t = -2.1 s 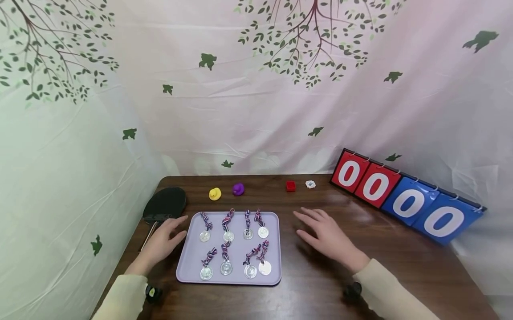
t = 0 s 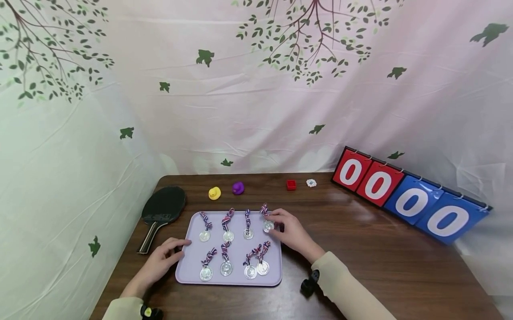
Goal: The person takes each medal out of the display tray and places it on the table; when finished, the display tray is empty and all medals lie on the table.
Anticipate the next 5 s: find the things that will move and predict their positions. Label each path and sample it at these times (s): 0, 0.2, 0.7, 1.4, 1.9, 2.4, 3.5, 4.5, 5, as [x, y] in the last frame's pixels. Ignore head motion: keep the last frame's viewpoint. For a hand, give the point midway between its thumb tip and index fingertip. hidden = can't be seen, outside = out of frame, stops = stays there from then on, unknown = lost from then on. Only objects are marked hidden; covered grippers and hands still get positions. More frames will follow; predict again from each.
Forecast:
silver medal with striped ribbon: [267, 222] [278, 217] [293, 219] stops
silver medal with striped ribbon: [248, 228] [248, 228] [248, 228] [248, 228] [248, 228] [248, 225] [249, 229] [309, 213] [311, 218]
right hand: [270, 227] [282, 221] [297, 222] [285, 223] [250, 235] [249, 237] [249, 236] [312, 218] [315, 225]

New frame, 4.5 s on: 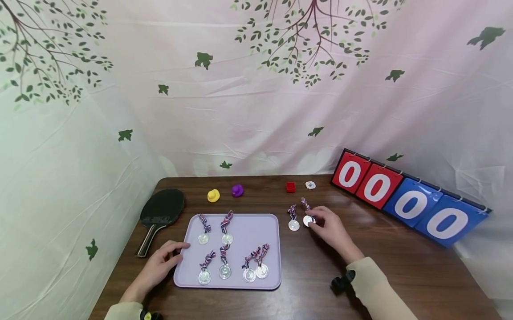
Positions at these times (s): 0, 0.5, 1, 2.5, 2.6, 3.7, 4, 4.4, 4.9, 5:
silver medal with striped ribbon: [261, 263] [261, 263] [261, 263] [265, 265] [265, 264] [298, 228] [322, 219] [328, 220] stops
right hand: [311, 221] [314, 227] [301, 231] [265, 274] [266, 273] [302, 233] [326, 223] [330, 225] stops

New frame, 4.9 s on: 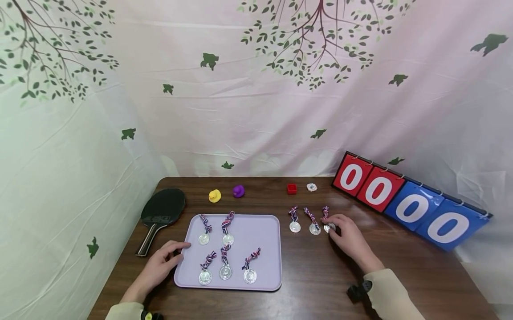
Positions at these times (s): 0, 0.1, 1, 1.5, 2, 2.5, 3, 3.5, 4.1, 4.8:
silver medal with striped ribbon: [248, 268] [248, 268] [248, 268] [248, 264] [251, 271] [251, 271] [252, 265] [282, 238] [336, 217] [345, 220]
right hand: [331, 228] [331, 228] [263, 271] [248, 282] [250, 282] [251, 281] [253, 274] [285, 241] [339, 220] [349, 225]

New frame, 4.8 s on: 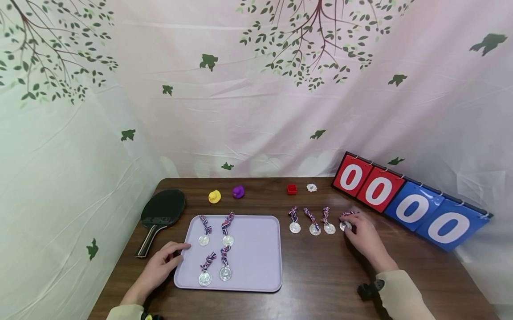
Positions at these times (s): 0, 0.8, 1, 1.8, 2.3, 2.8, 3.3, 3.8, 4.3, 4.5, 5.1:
silver medal with striped ribbon: [227, 232] [227, 232] [227, 232] [226, 230] [226, 231] [228, 236] [228, 236] [238, 237] [261, 244] [275, 242] [291, 253]
right hand: [349, 226] [290, 229] [273, 235] [230, 247] [228, 248] [229, 247] [228, 245] [238, 245] [262, 249] [277, 247] [294, 258]

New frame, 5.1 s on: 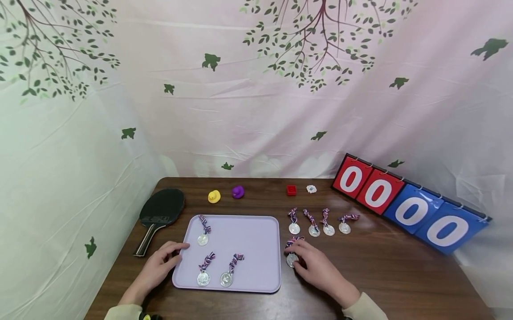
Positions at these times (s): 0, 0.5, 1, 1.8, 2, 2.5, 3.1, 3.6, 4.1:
silver medal with striped ribbon: [230, 272] [230, 272] [230, 272] [230, 272] [231, 269] [232, 269] [231, 270] [230, 271] [243, 264]
right hand: [293, 259] [293, 261] [270, 267] [227, 283] [226, 283] [229, 283] [228, 285] [229, 283] [243, 273]

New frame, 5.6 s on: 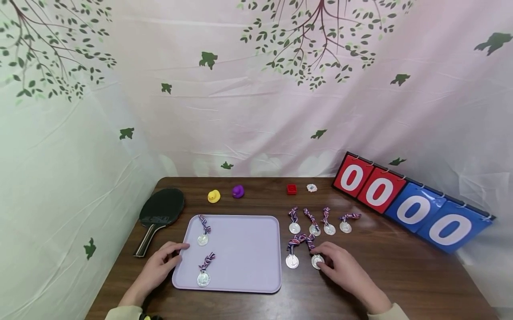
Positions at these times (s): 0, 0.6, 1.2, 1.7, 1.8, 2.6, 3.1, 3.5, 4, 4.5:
silver medal with striped ribbon: [204, 271] [204, 271] [204, 271] [204, 271] [204, 271] [203, 270] [207, 274] [210, 275] [217, 275] [243, 265]
right hand: [319, 262] [316, 261] [280, 262] [240, 273] [233, 277] [201, 282] [207, 285] [209, 284] [217, 284] [246, 276]

